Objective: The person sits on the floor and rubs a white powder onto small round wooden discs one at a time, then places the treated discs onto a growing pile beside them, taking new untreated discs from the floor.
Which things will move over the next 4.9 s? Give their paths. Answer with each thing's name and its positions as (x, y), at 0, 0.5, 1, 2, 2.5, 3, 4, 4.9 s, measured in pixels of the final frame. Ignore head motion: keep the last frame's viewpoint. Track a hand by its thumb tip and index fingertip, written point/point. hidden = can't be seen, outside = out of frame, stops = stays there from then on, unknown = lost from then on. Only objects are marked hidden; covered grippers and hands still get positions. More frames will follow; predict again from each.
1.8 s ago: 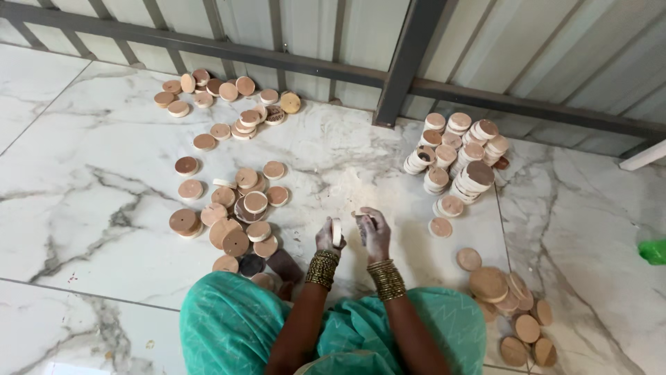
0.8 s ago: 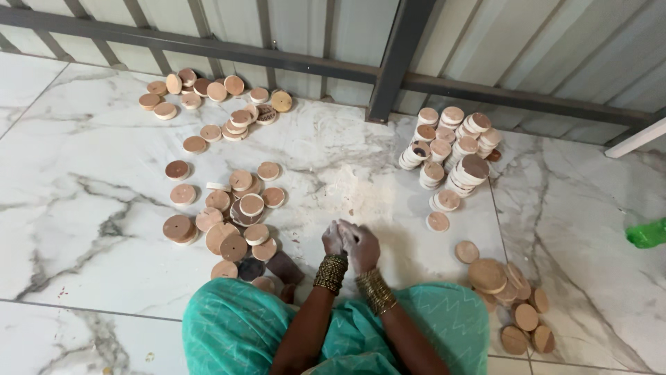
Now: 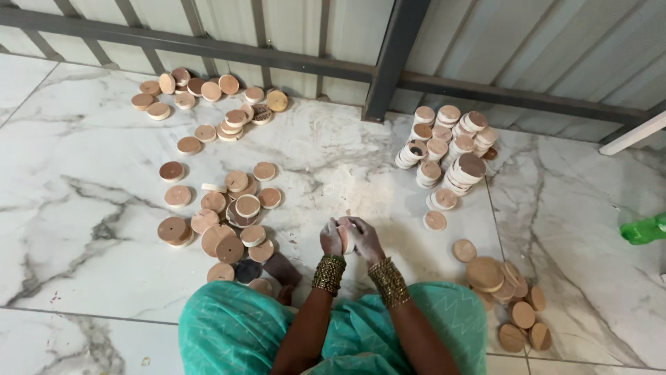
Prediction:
small white-rimmed wooden disc: (344, 239) (349, 239) (353, 240) (443, 223) stops
small white-rimmed wooden disc: (248, 205) (248, 205) (248, 205) (248, 205) (248, 205) (249, 207) (343, 239) (355, 238)
left hand: (330, 207)/(344, 214) (336, 215)/(343, 219) (346, 220)/(347, 214) (354, 234)/(356, 227) (295, 207)/(280, 204) (252, 197)/(238, 188) (333, 212)/(341, 204) (346, 218)/(358, 206)
right hand: (344, 220)/(343, 217) (344, 227)/(343, 221) (354, 233)/(361, 219) (446, 224)/(452, 226) (453, 216)/(458, 220) (419, 204)/(429, 208) (352, 233)/(361, 222) (363, 225)/(375, 221)

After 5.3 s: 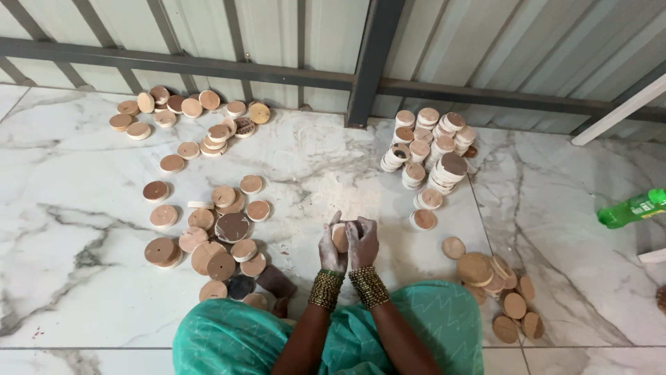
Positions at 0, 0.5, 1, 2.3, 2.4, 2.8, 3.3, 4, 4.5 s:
small white-rimmed wooden disc: (340, 237) (337, 239) (325, 242) (330, 245) (330, 247) (340, 249) (339, 244) (347, 230) hidden
small dark piece of sandpaper: (356, 228) (343, 234) (339, 241) (344, 241) (345, 244) (353, 242) (353, 235) (358, 232) (356, 237)
left hand: (323, 218)/(341, 204) (322, 212)/(347, 198) (300, 217)/(322, 218) (322, 213)/(334, 222) (323, 212)/(335, 223) (326, 217)/(330, 226) (323, 218)/(327, 212) (352, 225)/(345, 205) (343, 230)/(334, 212)
right hand: (347, 223)/(358, 219) (339, 228)/(349, 220) (332, 237)/(335, 226) (335, 232)/(335, 228) (337, 235)/(336, 230) (343, 232)/(345, 229) (343, 233)/(348, 225) (350, 233)/(357, 220) (357, 239)/(360, 228)

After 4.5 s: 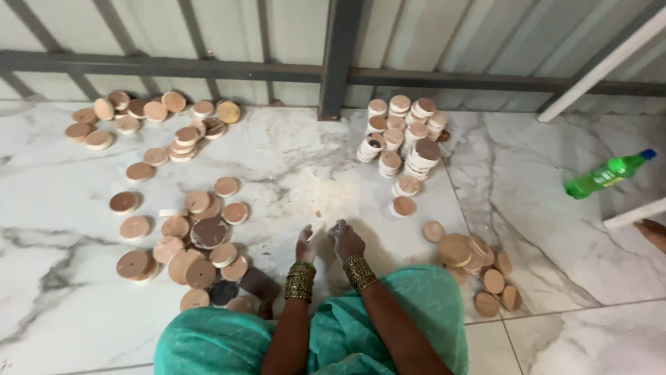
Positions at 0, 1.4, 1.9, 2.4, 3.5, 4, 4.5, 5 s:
small white-rimmed wooden disc: (223, 254) (222, 253) (291, 230) (314, 228) (307, 231) (312, 231) (298, 230) (300, 230)
small dark piece of sandpaper: (337, 229) hidden (367, 202) (329, 223) (319, 233) (327, 221) (313, 237) (334, 222)
left hand: (322, 223)/(312, 206) (227, 229)/(211, 223) (267, 215)/(292, 209) (297, 213)/(316, 214) (287, 219)/(308, 213) (287, 220)/(295, 210) (278, 219)/(289, 209) (278, 217)/(300, 207)
right hand: (338, 231)/(340, 220) (384, 191)/(398, 196) (359, 194)/(361, 194) (320, 221)/(318, 214) (313, 231)/(313, 219) (314, 222)/(311, 217) (316, 221)/(315, 214) (345, 209)/(332, 203)

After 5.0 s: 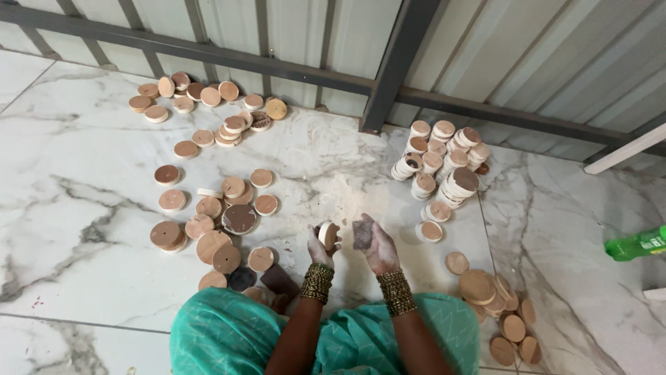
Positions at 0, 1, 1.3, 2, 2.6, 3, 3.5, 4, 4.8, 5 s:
small white-rimmed wooden disc: (328, 235) (350, 242) (354, 242) (349, 242) (351, 245) (341, 241) (342, 240) (337, 243) (326, 243) (333, 247)
left hand: (307, 219)/(330, 214) (344, 222)/(362, 221) (350, 223)/(360, 223) (347, 223)/(356, 222) (345, 224)/(363, 229) (333, 219)/(351, 226) (335, 221)/(341, 222) (334, 222)/(342, 231) (320, 221)/(329, 221) (329, 220)/(338, 224)
right hand: (375, 224)/(361, 216) (366, 229)/(358, 225) (368, 229)/(363, 222) (367, 232)/(356, 228) (378, 229)/(378, 218) (368, 229)/(376, 222) (355, 237)/(353, 228) (353, 238)/(345, 224) (345, 247)/(332, 231) (345, 246)/(334, 229)

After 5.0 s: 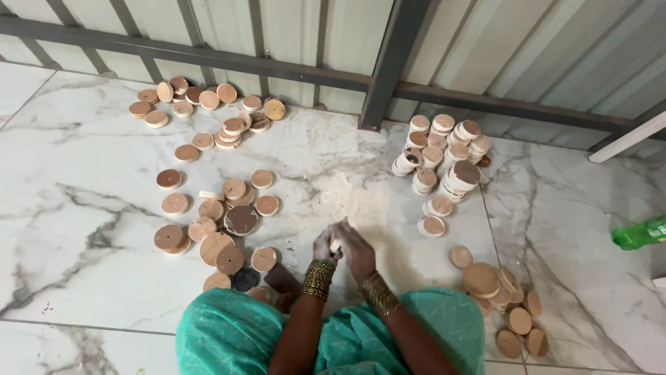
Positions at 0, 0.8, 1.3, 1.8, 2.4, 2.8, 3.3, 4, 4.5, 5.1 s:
small dark piece of sandpaper: hidden hidden hidden (356, 226) (348, 232) (348, 237) (353, 232) (352, 228) (353, 229) (351, 234)
right hand: (347, 243)/(335, 226) (345, 246)/(334, 228) (347, 238)/(344, 219) (355, 225)/(358, 215) (346, 225)/(344, 219) (344, 231)/(343, 224) (344, 230)/(343, 223) (348, 223)/(345, 217) (345, 225)/(340, 225) (341, 231)/(340, 226)

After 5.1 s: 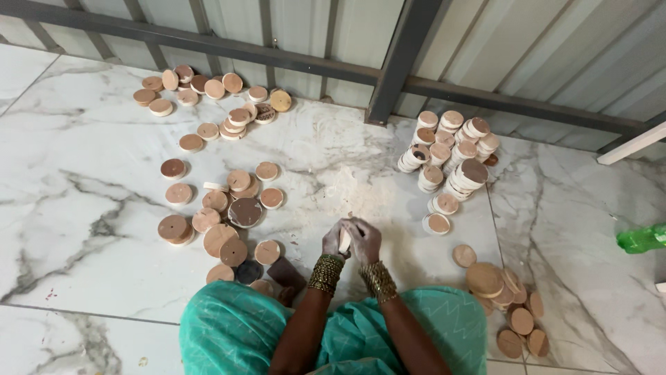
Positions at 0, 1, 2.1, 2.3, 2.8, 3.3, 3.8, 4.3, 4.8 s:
small dark piece of sandpaper: (356, 229) hidden (361, 229) (360, 225) (364, 223) (366, 224) (371, 226) (352, 236) (358, 230)
left hand: (335, 213)/(349, 216) (335, 215)/(347, 218) (343, 215)/(351, 217) (343, 215)/(352, 217) (348, 214)/(359, 220) (349, 214)/(358, 210) (356, 216)/(367, 209) (334, 211)/(348, 210) (345, 215)/(352, 207)
right hand: (346, 226)/(345, 221) (337, 230)/(336, 222) (354, 218)/(352, 219) (349, 220)/(347, 221) (351, 221)/(348, 226) (356, 217)/(353, 221) (366, 216)/(362, 216) (343, 227)/(342, 224) (346, 224)/(344, 222)

